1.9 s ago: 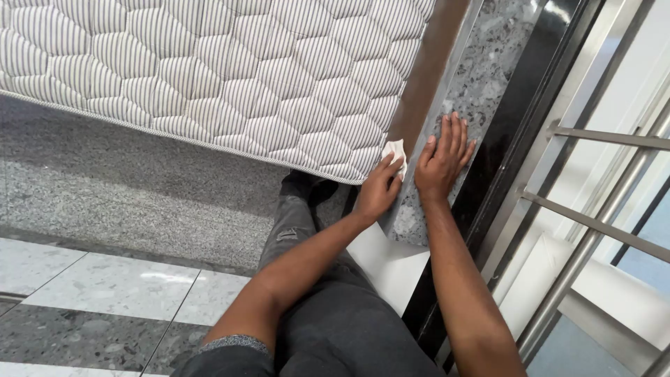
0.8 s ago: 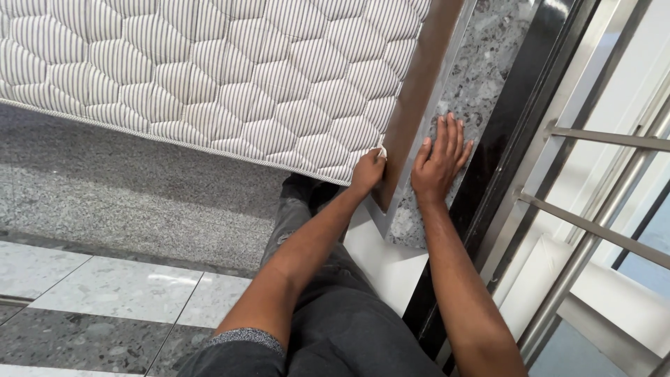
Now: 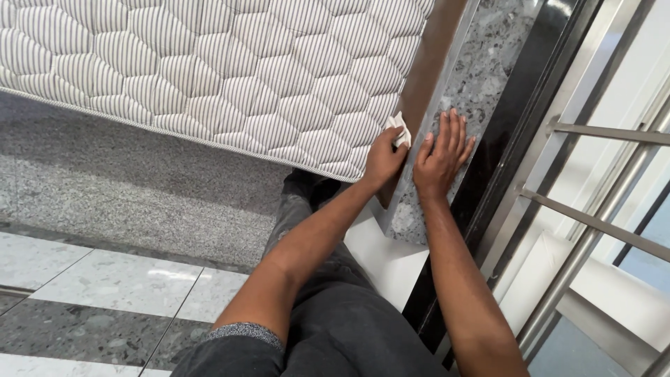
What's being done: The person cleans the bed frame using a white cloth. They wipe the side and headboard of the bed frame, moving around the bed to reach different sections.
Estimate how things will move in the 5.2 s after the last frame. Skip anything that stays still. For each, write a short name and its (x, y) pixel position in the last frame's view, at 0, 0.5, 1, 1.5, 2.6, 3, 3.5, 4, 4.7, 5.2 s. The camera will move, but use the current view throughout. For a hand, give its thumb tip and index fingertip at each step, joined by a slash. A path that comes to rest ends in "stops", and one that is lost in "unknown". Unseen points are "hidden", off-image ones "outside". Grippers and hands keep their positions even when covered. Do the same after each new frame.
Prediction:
white cloth: (399, 130) (404, 130) (403, 122) (389, 137) (412, 111) (411, 105) (402, 103) (393, 115) (410, 93) (423, 90)
left hand: (406, 144)/(400, 128) (404, 155)/(407, 137) (404, 146)/(407, 121) (386, 142)/(387, 128) (400, 148)/(418, 118) (406, 132)/(418, 104) (394, 123)/(406, 97) (389, 128)/(395, 104) (399, 122)/(414, 91) (409, 120)/(428, 94)
right hand: (431, 135)/(444, 114) (431, 133)/(444, 113) (431, 135)/(443, 113) (430, 133)/(443, 114) (452, 81)/(467, 61) stops

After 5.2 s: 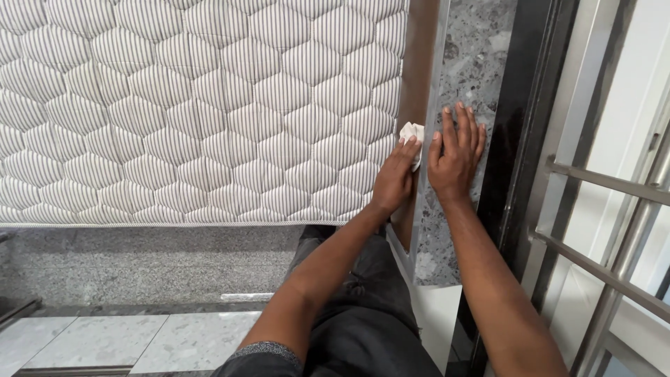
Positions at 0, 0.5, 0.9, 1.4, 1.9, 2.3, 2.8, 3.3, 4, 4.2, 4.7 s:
white cloth: (412, 138) (406, 121) (403, 117) (397, 134) (405, 140) (413, 145) (414, 132) (414, 117) (400, 122) (397, 126) (407, 103)
left hand: (407, 169)/(418, 142) (405, 146)/(410, 116) (400, 138)/(404, 111) (397, 142)/(397, 121) (402, 149)/(402, 136) (412, 155)/(411, 135) (414, 145)/(416, 123) (414, 127)/(412, 106) (397, 125)/(395, 110) (395, 128)/(394, 120) (410, 114)/(403, 100)
right hand: (438, 133)/(446, 109) (438, 133)/(446, 111) (438, 134)/(447, 111) (439, 133)/(448, 109) (439, 135)/(448, 111) (439, 134)/(449, 106) (443, 90)/(449, 62) stops

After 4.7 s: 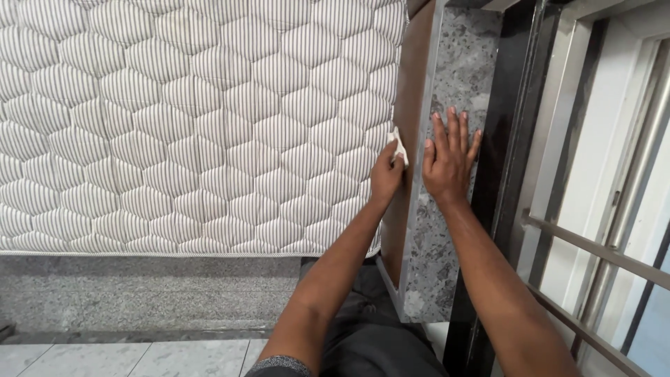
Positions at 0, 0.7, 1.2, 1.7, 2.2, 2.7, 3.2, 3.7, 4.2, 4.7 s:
white cloth: (398, 145) (407, 136) (400, 130) (391, 141) (400, 127) (407, 125) (407, 124) (408, 100) (399, 95) (395, 106)
left hand: (400, 155)/(394, 141) (412, 154)/(411, 131) (401, 144)/(398, 121) (391, 145)/(390, 131) (402, 140)/(398, 121) (412, 151)/(411, 127) (410, 151)/(409, 123) (413, 128)/(414, 96) (403, 111)/(398, 88) (398, 116)/(394, 100)
right hand: (430, 141)/(437, 115) (428, 140)/(437, 115) (429, 141)/(436, 115) (428, 139)/(435, 114) (428, 144)/(435, 118) (427, 141)/(436, 117) (433, 97)/(435, 73) stops

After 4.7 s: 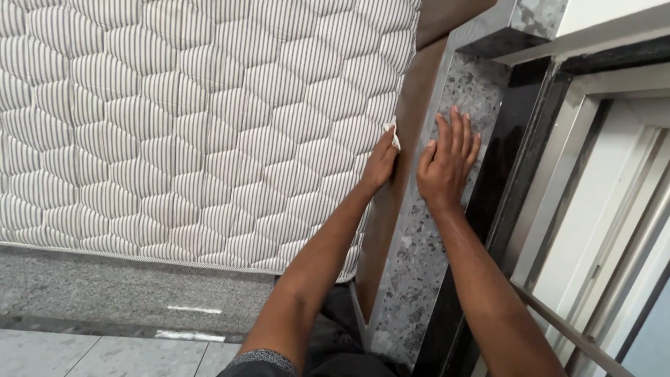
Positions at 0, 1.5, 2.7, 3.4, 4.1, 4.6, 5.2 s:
white cloth: (393, 135) (412, 111) (423, 100) (423, 72) (429, 77) (398, 188) (374, 274)
left hand: (394, 146)/(392, 128) (417, 129)/(410, 98) (422, 125)/(429, 96) (420, 88)/(426, 58) (423, 105)/(432, 75) (396, 209)/(402, 185) (372, 301)/(377, 269)
right hand: (433, 141)/(440, 116) (434, 143)/(442, 115) (435, 142)/(442, 117) (434, 143)/(442, 116) (434, 144)/(441, 119) (431, 142)/(438, 121) (396, 264)/(393, 258)

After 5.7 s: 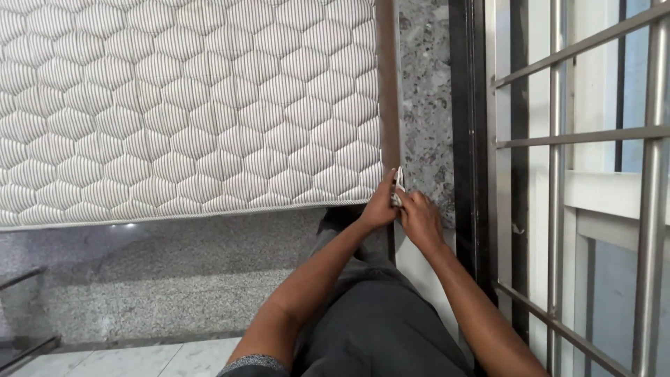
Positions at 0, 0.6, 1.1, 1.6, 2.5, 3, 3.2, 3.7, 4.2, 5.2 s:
white cloth: (399, 186) (398, 209) (382, 209) (336, 229) (192, 191) (126, 199) (129, 191) (77, 196) (16, 201) outside
left hand: (399, 206)/(394, 168) (401, 226)/(403, 201) (388, 221)/(384, 196) (336, 233)/(335, 215) (123, 290)/(119, 279) (93, 252)/(87, 235) (93, 241)/(84, 220) outside outside outside
right hand: (404, 209)/(399, 189) (400, 227)/(403, 219) (386, 233)/(379, 213) (339, 230)/(331, 218) (194, 198)/(192, 188) (133, 205)/(124, 202) (135, 185)/(126, 179) (80, 192)/(78, 182) (18, 198)/(16, 188) outside

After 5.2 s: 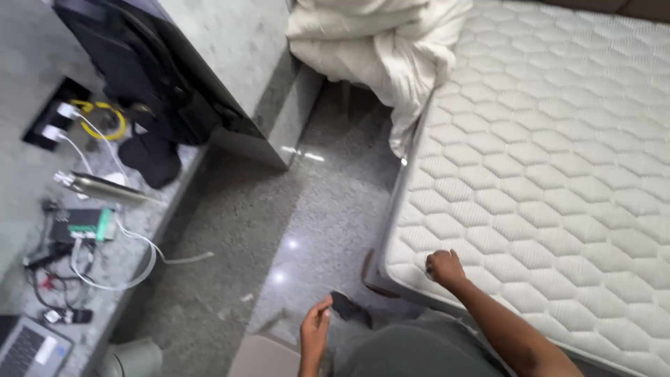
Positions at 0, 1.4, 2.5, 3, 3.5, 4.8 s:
white cloth: (430, 272) (432, 133) outside outside outside outside
left hand: (328, 309)/(330, 300) (344, 84)/(351, 77) outside outside outside outside
right hand: (431, 266)/(432, 263) (435, 129)/(434, 129) outside outside outside outside

